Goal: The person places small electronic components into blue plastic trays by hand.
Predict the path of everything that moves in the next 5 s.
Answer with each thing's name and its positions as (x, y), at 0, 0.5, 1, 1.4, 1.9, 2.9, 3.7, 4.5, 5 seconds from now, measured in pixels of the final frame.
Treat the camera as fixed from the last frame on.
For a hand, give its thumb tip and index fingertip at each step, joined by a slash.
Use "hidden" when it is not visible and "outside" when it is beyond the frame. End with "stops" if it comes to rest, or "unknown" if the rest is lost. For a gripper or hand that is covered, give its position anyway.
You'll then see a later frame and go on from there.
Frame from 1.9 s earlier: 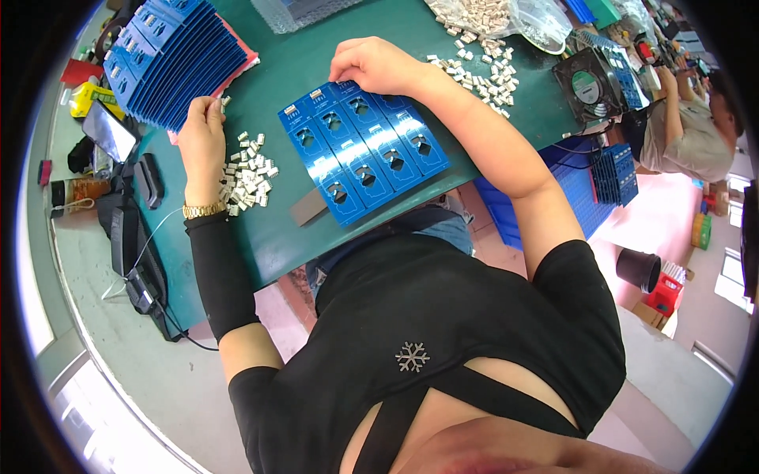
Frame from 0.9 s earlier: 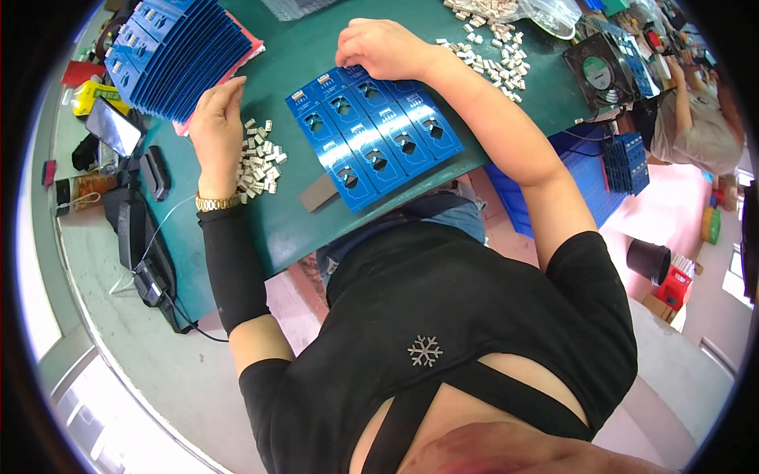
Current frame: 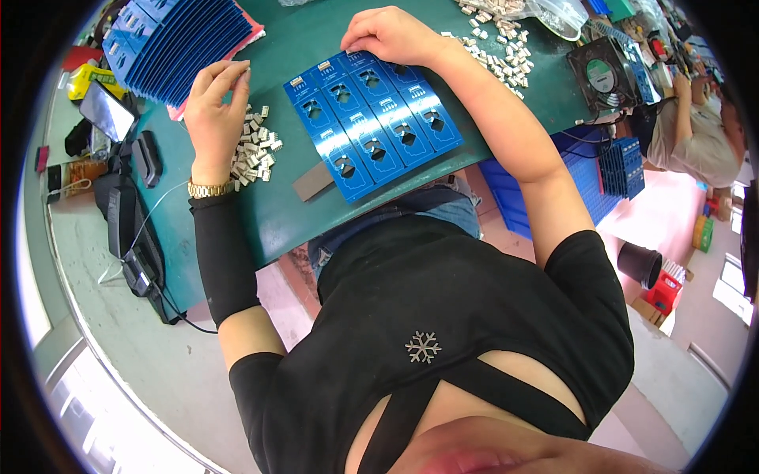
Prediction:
small white connector: (248, 68) (258, 74) (261, 77) (250, 68) (274, 79) (326, 107) (325, 106) (297, 82) (312, 112)
left hand: (248, 72)/(246, 60) (256, 78)/(253, 68) (259, 80)/(258, 71) (250, 73)/(247, 64) (254, 90)/(255, 76) (319, 114)/(324, 104) (320, 113)/(323, 104) (290, 91)/(288, 83) (305, 117)/(303, 110)
right hand: (354, 49)/(350, 47) (352, 52)/(347, 49) (353, 51)/(347, 49) (346, 54)/(338, 50) (427, 31)/(439, 33) (378, 37)/(371, 34) (377, 43)/(371, 39) (382, 32)/(377, 25) (449, 30)/(453, 30)

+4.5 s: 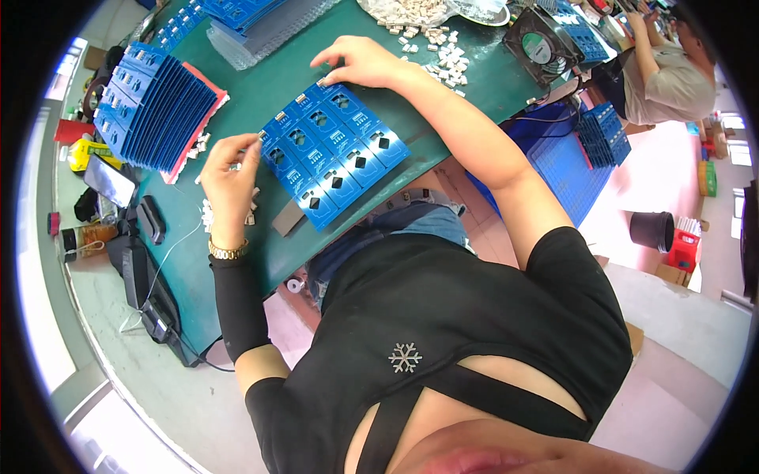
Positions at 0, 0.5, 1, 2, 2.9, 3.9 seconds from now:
small white connector: (260, 136) (277, 159) (287, 169) (277, 185) (272, 182) (273, 165)
small white connector: hidden hidden hidden (343, 72) (312, 155) (309, 154)
left hand: (256, 145)/(253, 139) (273, 165)/(270, 159) (283, 176)/(280, 169) (274, 186)/(270, 180) (270, 186)/(268, 182) (273, 171)/(267, 166)
right hand: (326, 73)/(320, 69) (381, 54)/(385, 54) (367, 57)/(368, 57) (345, 70)/(345, 70) (311, 149)/(306, 149) (310, 151)/(305, 150)

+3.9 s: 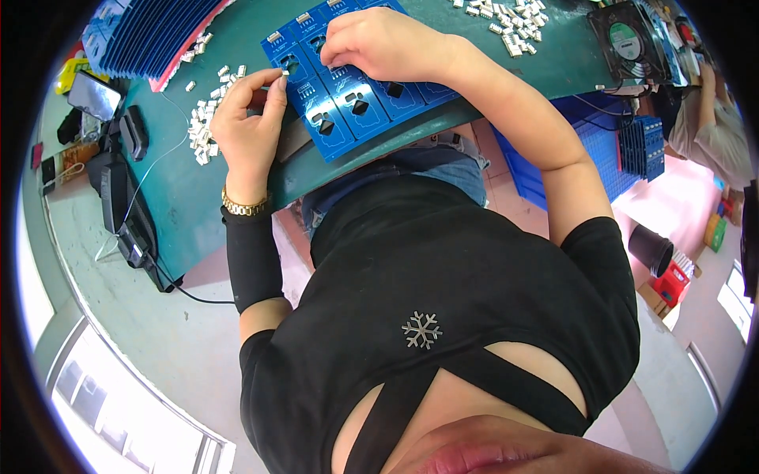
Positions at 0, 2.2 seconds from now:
small white connector: (285, 73) (300, 85)
left hand: (283, 81)/(277, 73) (295, 89)/(294, 81)
right hand: (335, 63)/(328, 61) outside

